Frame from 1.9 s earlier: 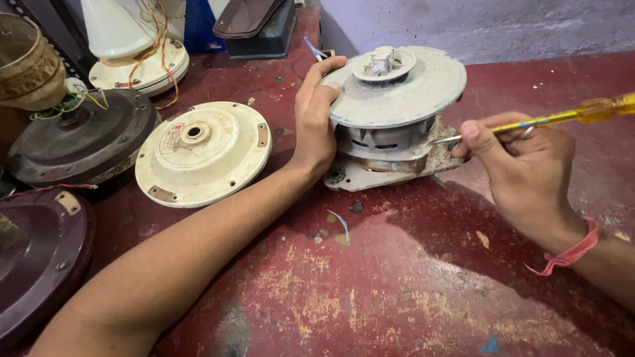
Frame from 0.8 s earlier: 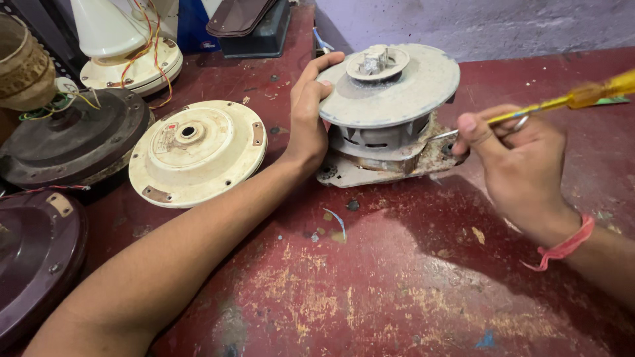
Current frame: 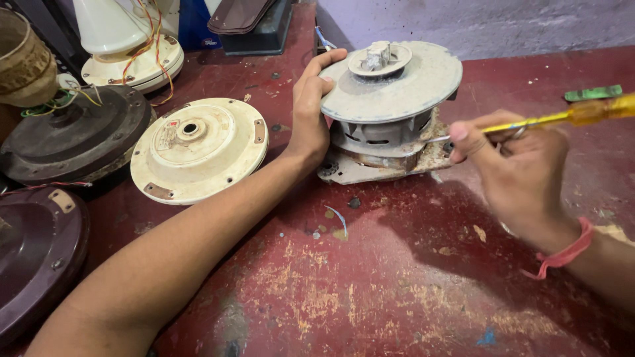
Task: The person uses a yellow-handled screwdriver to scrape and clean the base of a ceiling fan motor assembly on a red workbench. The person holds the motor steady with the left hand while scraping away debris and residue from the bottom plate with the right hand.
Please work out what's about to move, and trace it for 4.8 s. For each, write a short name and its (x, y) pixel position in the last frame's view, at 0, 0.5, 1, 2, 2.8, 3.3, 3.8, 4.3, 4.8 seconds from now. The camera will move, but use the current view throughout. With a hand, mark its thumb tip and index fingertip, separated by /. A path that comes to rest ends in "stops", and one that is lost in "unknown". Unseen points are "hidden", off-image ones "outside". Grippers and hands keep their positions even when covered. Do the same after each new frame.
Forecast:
yellow-handled screwdriver: (556, 117) (564, 106) (552, 128) (560, 129) (558, 147) (559, 136) (547, 143) (559, 129) (551, 145)
right hand: (464, 120)/(460, 132) (470, 121)/(465, 132) (457, 125)/(456, 136) (466, 125)/(464, 135) (463, 137)/(459, 145) (463, 132)/(462, 141) (454, 135)/(452, 146) (469, 121)/(466, 135) (461, 126)/(459, 143)

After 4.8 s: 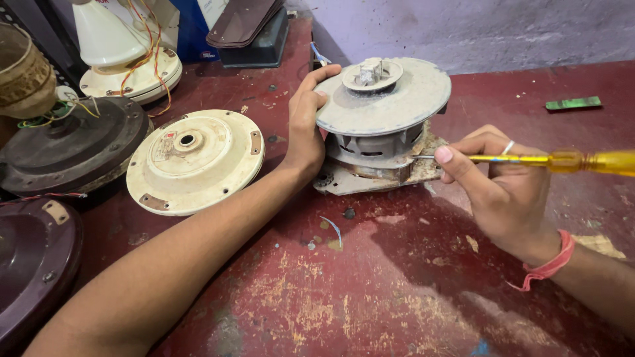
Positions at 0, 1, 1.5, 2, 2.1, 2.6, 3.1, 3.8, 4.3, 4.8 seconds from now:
yellow-handled screwdriver: (538, 161) (525, 216) (532, 197) (521, 223) (526, 206) (520, 214) (529, 196) (534, 189) (535, 187) (535, 180)
right hand: (452, 142)/(450, 158) (445, 165)/(451, 167) (447, 165)/(454, 170) (443, 173)/(450, 172) (444, 159)/(450, 165) (438, 168)/(443, 167) (444, 159)/(451, 162) (447, 155)/(455, 162) (446, 156)/(452, 160) (449, 152)/(454, 156)

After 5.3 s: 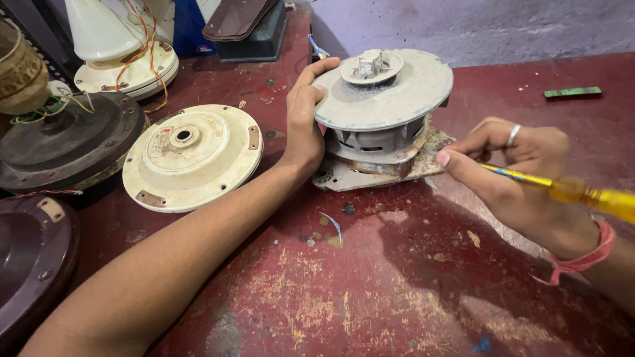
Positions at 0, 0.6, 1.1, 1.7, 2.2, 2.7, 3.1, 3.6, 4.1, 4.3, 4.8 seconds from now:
yellow-handled screwdriver: (541, 181) (534, 190) (541, 230) (582, 167) (539, 166) (526, 194) (529, 185) (531, 184) (603, 153) (579, 114) (542, 157)
small flat green strip: (573, 92) (573, 92) (573, 92) (573, 92) (573, 92) (573, 92) (573, 92) (573, 92) (567, 88) (566, 88) (507, 154)
right hand: (449, 150)/(456, 156) (445, 153)/(452, 157) (457, 185)/(450, 194) (499, 132)/(502, 125) (453, 146)/(457, 136) (441, 170)/(437, 158) (445, 152)/(447, 144) (444, 152)/(448, 148) (594, 57)/(573, 40) (562, 69)/(577, 63) (489, 134)/(506, 135)

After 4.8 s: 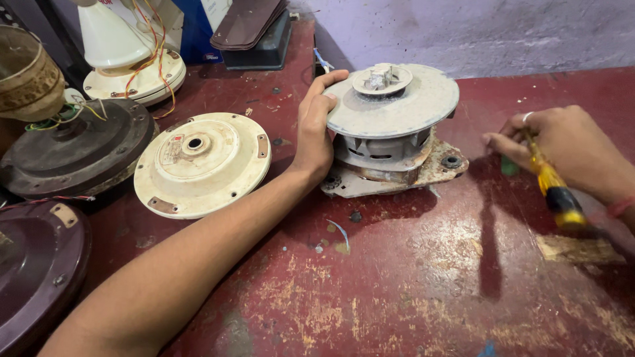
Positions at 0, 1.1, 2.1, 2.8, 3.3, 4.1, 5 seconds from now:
yellow-handled screwdriver: (542, 167) (560, 156) (548, 180) (543, 183) (550, 177) (547, 168) (539, 187)
small flat green strip: (509, 164) (500, 185) stops
right hand: (491, 144)/(507, 145) (470, 159)/(467, 145) (458, 162)/(452, 153) (460, 161)/(456, 152) (460, 161)/(456, 160) (462, 153)/(459, 150) (454, 162)/(452, 156)

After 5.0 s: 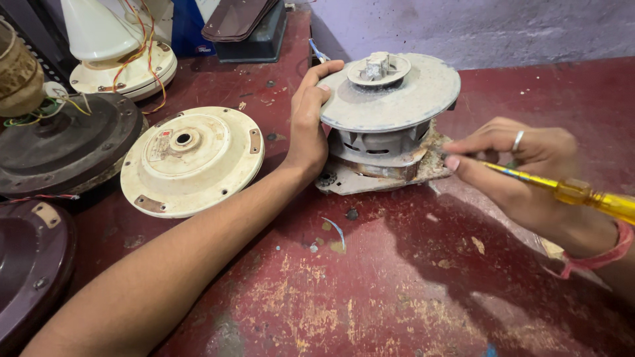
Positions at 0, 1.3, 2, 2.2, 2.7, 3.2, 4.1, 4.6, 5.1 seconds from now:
yellow-handled screwdriver: (545, 183) (544, 175) (555, 164) (543, 175) (551, 164) (550, 175) (548, 171) (556, 160) (548, 172)
right hand: (455, 157)/(453, 151) (451, 146)/(449, 143) (456, 147)/(454, 146) (451, 156)/(449, 155) (456, 145)/(454, 143) (456, 149)/(455, 153) (454, 152)/(453, 159) (461, 138)/(459, 147) (455, 152)/(453, 161)

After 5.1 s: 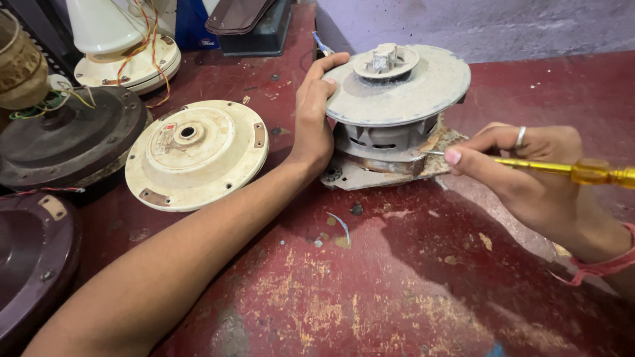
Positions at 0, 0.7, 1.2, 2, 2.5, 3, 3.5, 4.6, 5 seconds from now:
yellow-handled screwdriver: (559, 169) (561, 167) (567, 159) (560, 171) (567, 154) (551, 171) (560, 165) (546, 174) (562, 162)
right hand: (462, 148)/(460, 157) (464, 145)/(464, 156) (470, 141)/(468, 147) (462, 151)/(463, 159) (471, 138)/(469, 147) (465, 146)/(462, 145) (462, 145)/(460, 147) (454, 153)/(451, 149) (459, 152)/(456, 152)

